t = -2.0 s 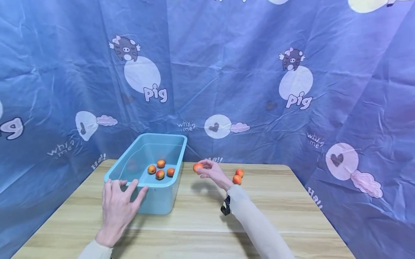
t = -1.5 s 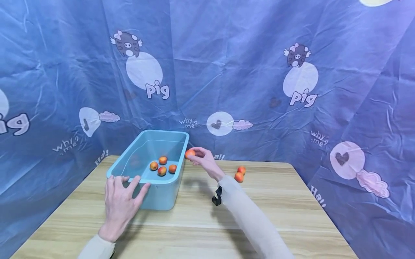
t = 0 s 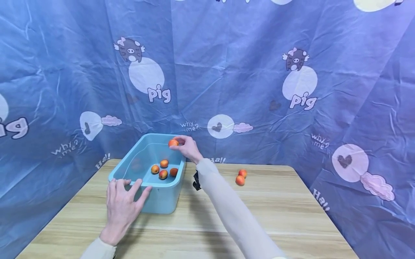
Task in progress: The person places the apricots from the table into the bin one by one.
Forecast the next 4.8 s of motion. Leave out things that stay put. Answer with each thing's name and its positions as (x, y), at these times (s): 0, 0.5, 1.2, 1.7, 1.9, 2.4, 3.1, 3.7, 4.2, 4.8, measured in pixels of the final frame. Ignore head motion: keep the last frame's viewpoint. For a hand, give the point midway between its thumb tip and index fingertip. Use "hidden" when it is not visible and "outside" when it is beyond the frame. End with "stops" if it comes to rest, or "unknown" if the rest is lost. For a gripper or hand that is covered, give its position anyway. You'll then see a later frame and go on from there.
orange-red apricot: (173, 144) (171, 147) (175, 169) stops
right hand: (173, 144) (171, 146) (176, 145) (189, 151) (194, 154) (209, 162) (225, 166) (240, 168) (246, 170) (249, 172)

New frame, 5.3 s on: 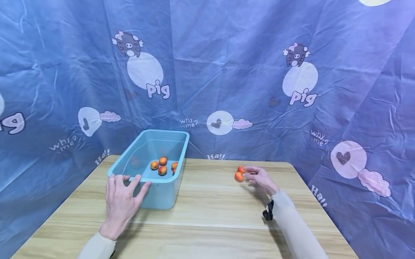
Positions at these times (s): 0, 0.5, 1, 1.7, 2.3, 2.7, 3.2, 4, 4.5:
orange-red apricot: (239, 176) (239, 176) (239, 177) (240, 180) (242, 181) (241, 179) (232, 175) (216, 166) (207, 164)
right hand: (248, 174) (245, 175) (243, 177) (244, 181) (244, 183) (244, 181) (235, 178) (218, 167) (207, 164)

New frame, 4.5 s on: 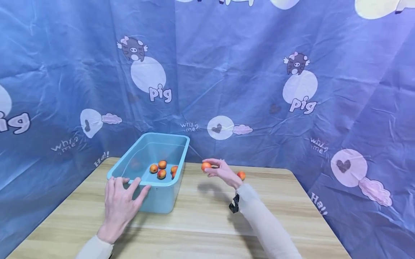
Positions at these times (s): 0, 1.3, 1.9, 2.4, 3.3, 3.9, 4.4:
orange-red apricot: (206, 167) (183, 145) (174, 145) (173, 147) hidden hidden hidden
right hand: (207, 168) (183, 144) (175, 145) (173, 149) (176, 147) (184, 148) (194, 157)

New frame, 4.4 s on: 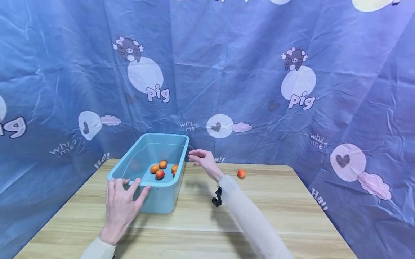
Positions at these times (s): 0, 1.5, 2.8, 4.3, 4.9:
right hand: (193, 156) (235, 176) (251, 171) (246, 178) (243, 178)

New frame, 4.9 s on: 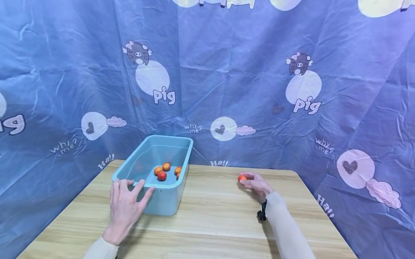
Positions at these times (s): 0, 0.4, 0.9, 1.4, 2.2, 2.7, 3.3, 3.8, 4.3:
orange-red apricot: (242, 179) (233, 176) (221, 170) (208, 162) (189, 147) (177, 144) (176, 145) (175, 145) (164, 170)
right hand: (245, 180) (236, 176) (223, 171) (210, 163) (191, 147) (179, 144) (176, 146) (176, 146) (181, 145)

